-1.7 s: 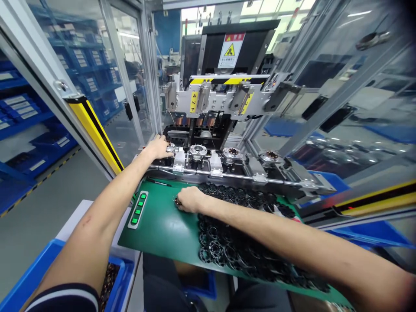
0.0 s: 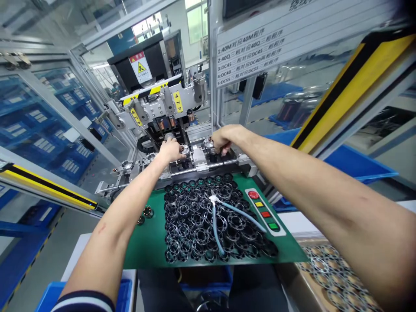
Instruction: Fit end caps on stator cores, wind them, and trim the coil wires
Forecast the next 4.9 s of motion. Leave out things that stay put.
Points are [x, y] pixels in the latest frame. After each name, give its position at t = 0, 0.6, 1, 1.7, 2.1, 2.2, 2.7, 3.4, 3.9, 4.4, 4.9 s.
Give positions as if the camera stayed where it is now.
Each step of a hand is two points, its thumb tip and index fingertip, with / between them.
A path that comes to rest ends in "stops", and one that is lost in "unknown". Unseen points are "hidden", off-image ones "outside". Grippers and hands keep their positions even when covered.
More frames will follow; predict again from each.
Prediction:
copper-wound stator: [211, 141] [201, 240] [154, 251] hidden hidden hidden [148, 224] stops
copper-wound stator: [183, 149] [184, 152] [149, 176] [150, 210] stops
steel stator core with black caps: hidden hidden hidden hidden [157, 224] [146, 237] [143, 246] [135, 242] [147, 249] [175, 143] [179, 144]
steel stator core with black caps: hidden hidden hidden hidden [173, 242] [185, 269] [307, 256] [309, 250] [292, 251] [222, 130] [216, 136]
left hand: [184, 157]/[180, 151] [186, 156]/[182, 149] [147, 183]/[143, 188] [172, 222]/[173, 214] [157, 232]/[154, 224] [149, 245]/[145, 226] [147, 248]/[142, 237] [140, 251]/[133, 235] [150, 250]/[145, 240] [178, 151]/[175, 140] [179, 150]/[179, 141]
right hand: [209, 154]/[213, 150] [207, 246]/[213, 256] [152, 258]/[157, 257] [184, 217]/[187, 214] [172, 253]/[184, 229] [181, 286]/[194, 240] [289, 255]/[304, 245] [300, 255]/[307, 237] [283, 249]/[295, 243] [222, 138]/[217, 128] [214, 142]/[213, 136]

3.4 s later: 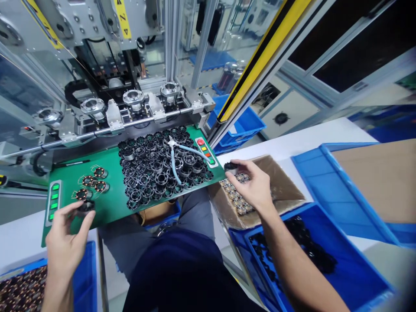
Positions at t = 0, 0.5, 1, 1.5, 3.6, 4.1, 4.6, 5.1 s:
steel stator core with black caps: [86, 207] [104, 209] [120, 80] [127, 88] hidden [133, 101] stops
steel stator core with black caps: [231, 167] [222, 172] [177, 69] [170, 82] hidden [168, 93] stops
steel stator core with black caps: hidden hidden hidden hidden hidden [47, 232] [60, 226] [71, 221]
left hand: [95, 213]/[81, 202] [107, 209]/[100, 203] [126, 92]/[121, 78] [128, 96]/[127, 84] unknown
right hand: [226, 172]/[230, 161] [217, 171]/[223, 168] [176, 81]/[171, 69] [167, 90]/[167, 83] unknown

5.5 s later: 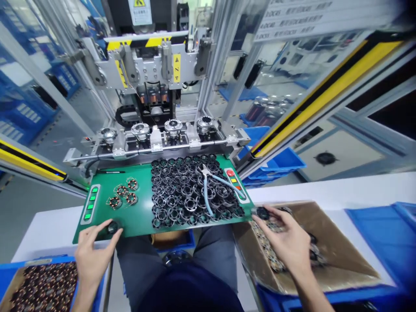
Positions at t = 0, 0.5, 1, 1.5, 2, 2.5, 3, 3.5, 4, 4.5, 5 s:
steel stator core with black caps: [111, 229] [75, 154] [91, 131] [94, 130] [103, 138] stops
steel stator core with black caps: [263, 213] [207, 141] [139, 128] [138, 127] [138, 128] [143, 130] [143, 128] [143, 130] stops
left hand: [121, 227]/[115, 221] [89, 161]/[83, 150] [107, 134]/[103, 131] [108, 135]/[106, 132] [112, 145]/[108, 133] [112, 144]/[111, 133] [113, 145]/[111, 133] [112, 145]/[111, 134] [110, 145]/[107, 129] [110, 145]/[110, 133] [108, 144]/[107, 132]
right hand: [249, 215]/[256, 208] [203, 152]/[206, 138] [133, 133]/[135, 126] [133, 132]/[133, 126] [134, 131]/[134, 127] [144, 131]/[138, 126] [144, 129]/[137, 125] [142, 133]/[138, 128] [144, 145]/[137, 127] [135, 142]/[135, 128] [177, 134]/[176, 122]

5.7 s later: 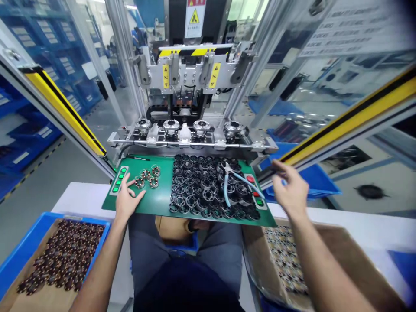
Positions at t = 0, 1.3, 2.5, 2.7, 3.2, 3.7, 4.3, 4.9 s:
copper-wound stator: [139, 182] [198, 263] [196, 263] [196, 263] [200, 259] [195, 267] [190, 257] [187, 261]
left hand: [143, 191]/[128, 176] [182, 261]/[187, 267] [189, 254]/[189, 256] [187, 254]/[188, 256] [183, 257]/[178, 245] [197, 267]/[195, 253] [196, 257]/[190, 245] [193, 260]/[194, 255]
right hand: [262, 167]/[267, 161] [192, 259]/[190, 250] [190, 259]/[188, 244] [190, 260]/[188, 244] [194, 256]/[195, 238] [195, 253]/[197, 255] [194, 257]/[196, 258] [190, 257]/[192, 258]

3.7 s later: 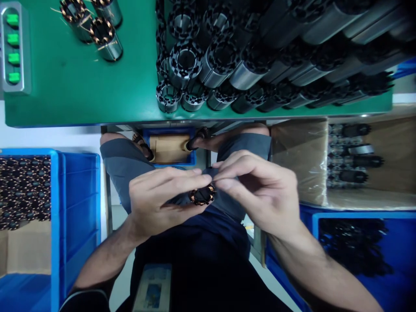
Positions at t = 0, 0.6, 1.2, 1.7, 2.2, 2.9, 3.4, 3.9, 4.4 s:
copper-wound stator: [203, 192] [192, 181] [187, 186] [208, 204] [219, 203] [204, 202] [206, 207] [115, 78] hidden
copper-wound stator: [105, 38] [105, 38] [105, 38] [105, 38] [105, 38] [105, 38] [105, 38] [105, 38] [83, 58]
left hand: [212, 198]/[209, 179] [215, 186]/[198, 168] [202, 188]/[205, 181] [213, 205]/[213, 198] [214, 212]/[229, 213] [209, 211]/[219, 196] [206, 212]/[211, 207] [109, 77]/[94, 60] unknown
right hand: [209, 179]/[215, 182] [207, 186]/[214, 188] [199, 186]/[202, 188] [214, 206]/[221, 210] [224, 218]/[235, 226] [223, 226]/[269, 232] [229, 221]/[259, 226] [216, 214]/[216, 218] [222, 198]/[213, 190]

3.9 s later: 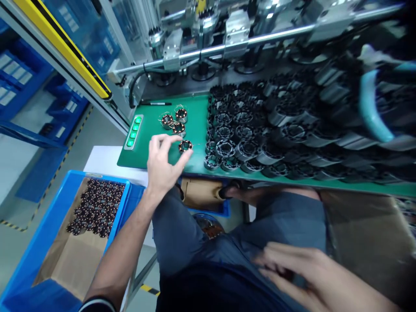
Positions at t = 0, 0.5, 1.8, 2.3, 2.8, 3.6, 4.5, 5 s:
copper-wound stator: [177, 128] [188, 150] [250, 223] [249, 240] [262, 235] [232, 228] [237, 232] [238, 242]
left hand: [184, 147]/[178, 139] [199, 162]/[189, 137] [232, 231]/[222, 215] [238, 229]/[237, 226] [225, 219]/[218, 220] [245, 233]/[240, 219] [254, 235]/[243, 221] [246, 227]/[250, 250]
right hand: [257, 265]/[258, 271] [261, 242]/[253, 234] [252, 227]/[242, 207] [249, 249]/[237, 224] [259, 235]/[248, 207] [280, 213]/[284, 222] [239, 233]/[237, 218] [259, 250]/[258, 254]

